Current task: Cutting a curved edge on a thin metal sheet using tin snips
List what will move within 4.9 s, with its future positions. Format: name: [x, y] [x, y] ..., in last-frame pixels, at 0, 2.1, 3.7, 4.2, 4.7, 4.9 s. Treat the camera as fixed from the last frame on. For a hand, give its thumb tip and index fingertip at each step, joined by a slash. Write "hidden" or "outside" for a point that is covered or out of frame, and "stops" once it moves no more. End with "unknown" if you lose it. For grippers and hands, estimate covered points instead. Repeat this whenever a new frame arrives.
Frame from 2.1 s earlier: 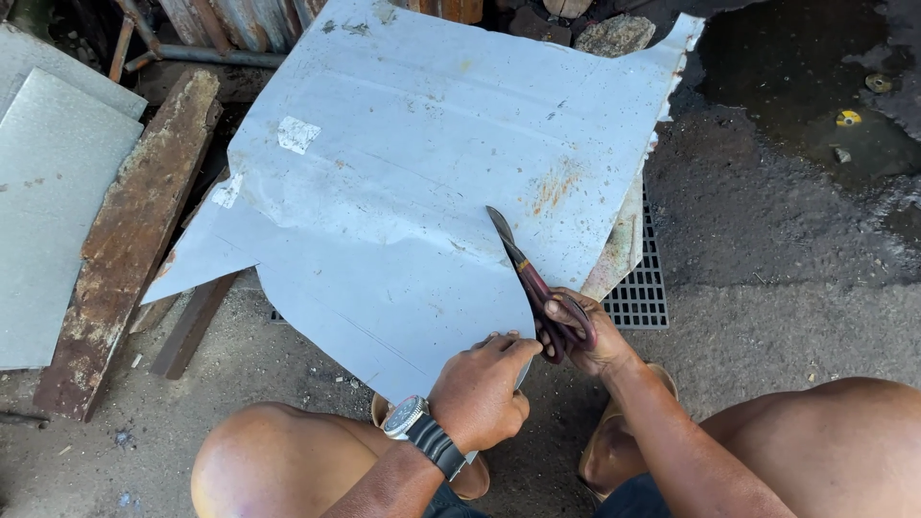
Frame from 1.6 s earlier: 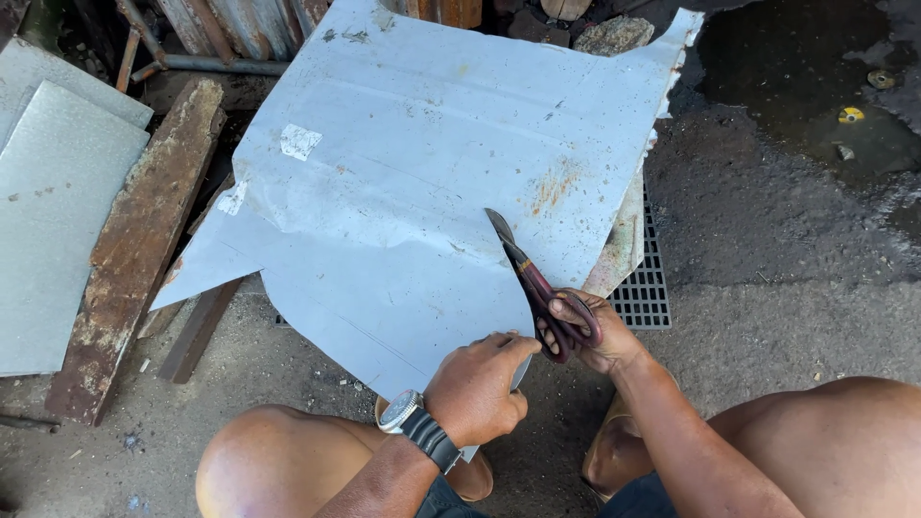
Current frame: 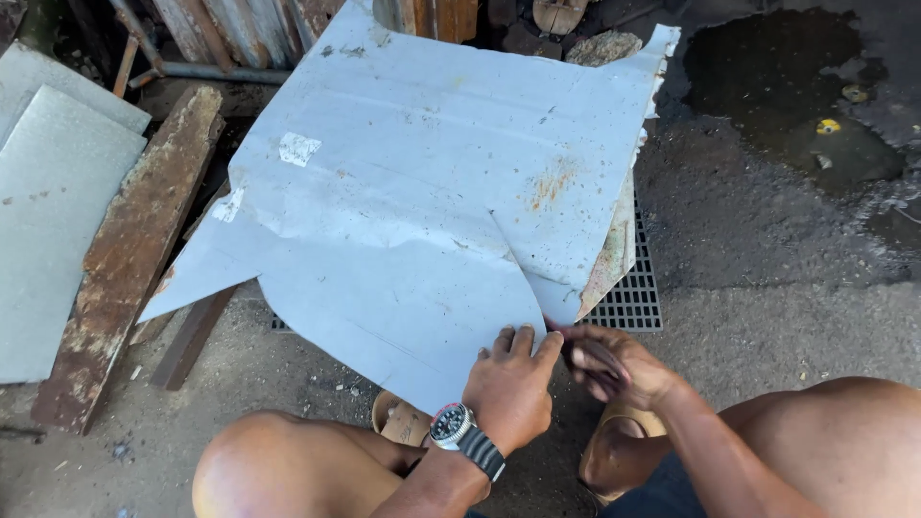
pale blue metal sheet: [424, 204] [416, 240] stops
tin snips with dark red handles: [583, 350] [896, 183] hidden hidden [722, 279] [712, 264]
left hand: [533, 388]/[550, 335] [193, 281]/[193, 270] unknown
right hand: [578, 351]/[561, 336] [870, 211]/[866, 212] unknown

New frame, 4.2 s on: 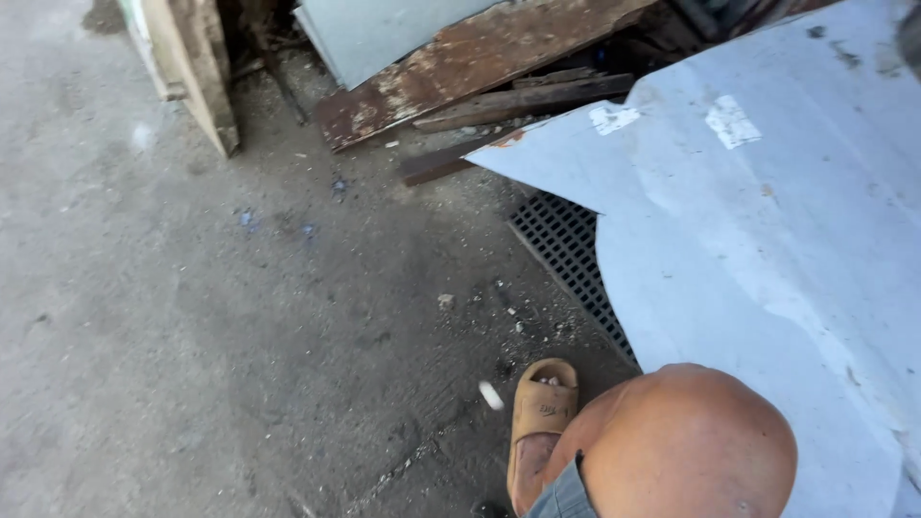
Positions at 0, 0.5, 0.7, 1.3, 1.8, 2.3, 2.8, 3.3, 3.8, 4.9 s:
pale blue metal sheet: [835, 245] [835, 245] [835, 245] [835, 245] [835, 245] [791, 242] [782, 252] [809, 281] [809, 269] [852, 242]
tin snips with dark red handles: hidden outside outside outside outside outside outside [904, 475] [858, 486] [809, 441]

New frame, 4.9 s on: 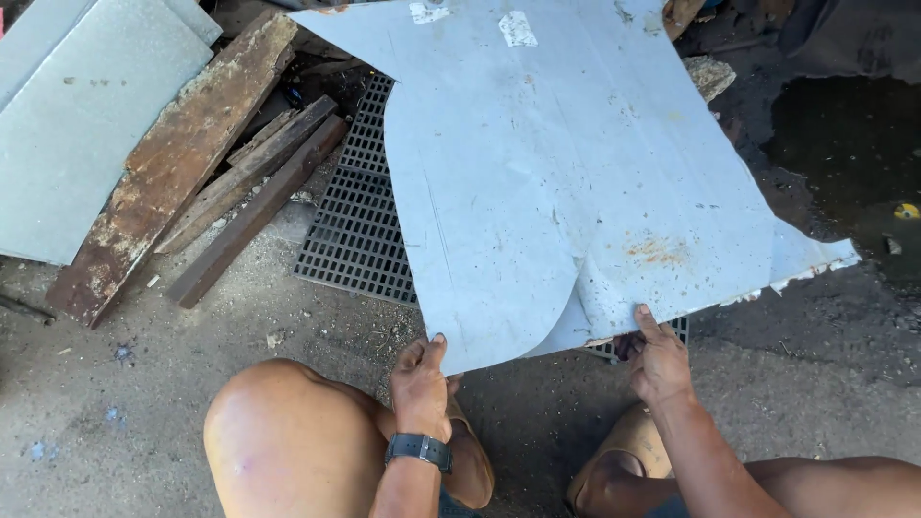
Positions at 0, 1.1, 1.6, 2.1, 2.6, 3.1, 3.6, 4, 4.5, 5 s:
pale blue metal sheet: [558, 165] [570, 173] [573, 156] [579, 153] [586, 160] stops
tin snips with dark red handles: [625, 345] [702, 464] [553, 451] [555, 433] [538, 426] [539, 418] [536, 415] [537, 409] stops
left hand: [438, 341]/[435, 342] [448, 333]/[452, 344] [480, 319]/[486, 322] [479, 301]/[484, 303] [484, 304]/[489, 312] stops
right hand: [648, 311]/[638, 320] [651, 478]/[628, 443] outside/[553, 482] [577, 490]/[550, 462] [551, 495]/[533, 462] [554, 480]/[529, 441] [549, 478]/[530, 442] [551, 469]/[531, 435] [551, 470]/[530, 436] [547, 461]/[530, 434]

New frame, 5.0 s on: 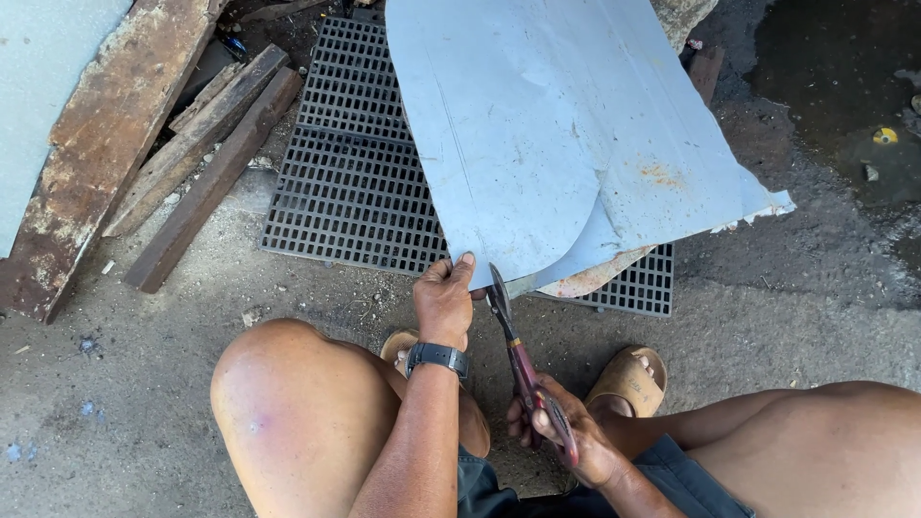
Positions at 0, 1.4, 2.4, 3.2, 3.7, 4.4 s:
left hand: [466, 260]/[472, 265] [519, 335]/[512, 322] [523, 337]/[518, 331] [466, 247]/[471, 276] stops
right hand: [533, 408]/[516, 385] [553, 399]/[522, 374] [532, 409]/[521, 380] [567, 398]/[528, 374] [525, 396]/[523, 367] [558, 382]/[526, 367]

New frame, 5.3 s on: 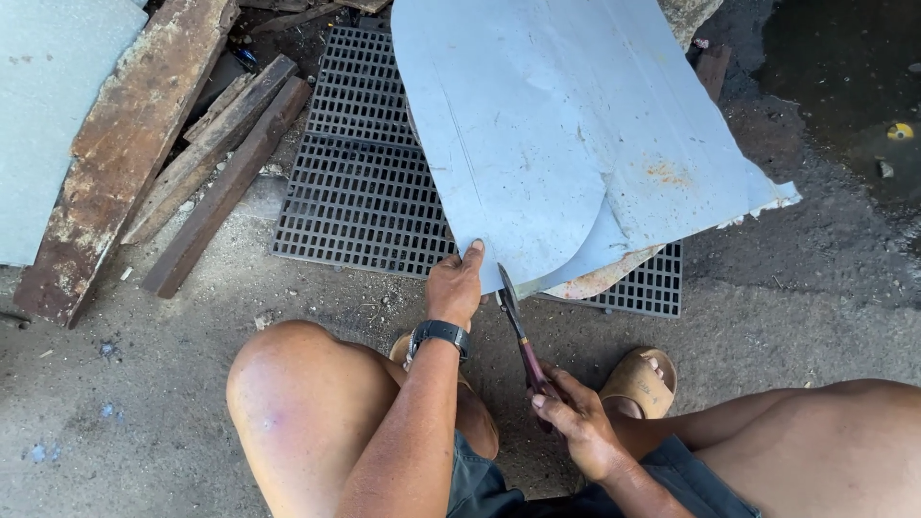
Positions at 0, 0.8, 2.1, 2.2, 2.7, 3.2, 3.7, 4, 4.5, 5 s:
left hand: [478, 246]/[482, 265] [477, 247]/[482, 260] [476, 244]/[482, 258] [477, 244]/[482, 258] [481, 245]/[485, 260] [484, 242]/[490, 262] [481, 242]/[488, 261] [473, 235]/[481, 254] stops
right hand: [543, 403]/[533, 371] [544, 402]/[539, 368] [539, 387]/[538, 360] [538, 388]/[536, 360] [540, 387]/[533, 355] [536, 387]/[537, 351] [538, 384]/[538, 352] [535, 387]/[536, 355] [542, 396]/[542, 355] [534, 392]/[526, 352]

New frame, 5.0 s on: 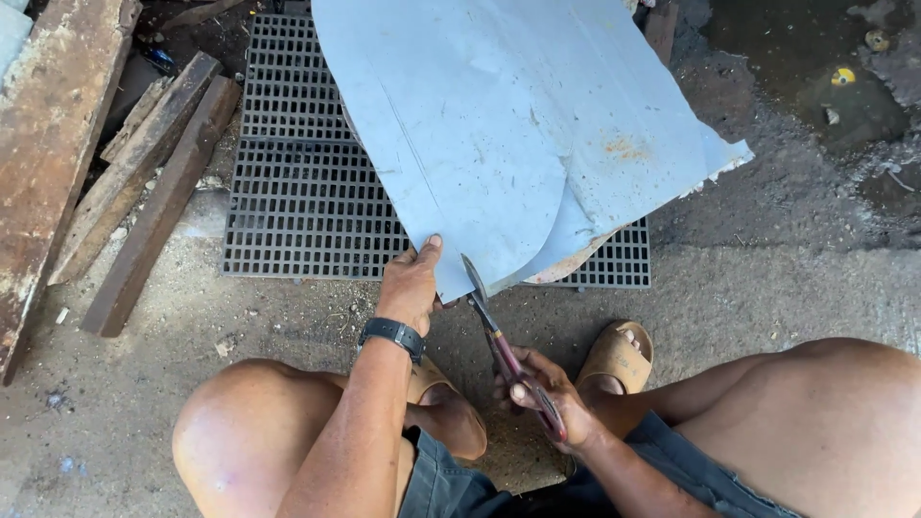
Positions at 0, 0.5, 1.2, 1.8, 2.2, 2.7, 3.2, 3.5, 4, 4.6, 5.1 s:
pale blue metal sheet: [507, 95] [511, 96] [529, 94] stops
tin snips with dark red handles: [502, 347] [501, 346] [497, 347] [491, 336] [489, 340] [494, 341] [495, 343] [500, 340] [518, 378] [519, 351] [510, 350]
left hand: [434, 243]/[442, 252] [432, 239]/[442, 252] [510, 312]/[453, 312] [503, 340]/[490, 324] [510, 337]/[491, 314] [435, 290]/[437, 234] [437, 285]/[435, 249] stops
right hand: [511, 396]/[500, 354] [511, 390]/[504, 365] [509, 386]/[502, 365] [532, 363]/[499, 365] [514, 376]/[499, 373] [518, 372]/[503, 363] [514, 373]/[504, 360] [553, 375]/[515, 354] [543, 423]/[523, 405] [539, 408]/[518, 380] [534, 401]/[508, 374]

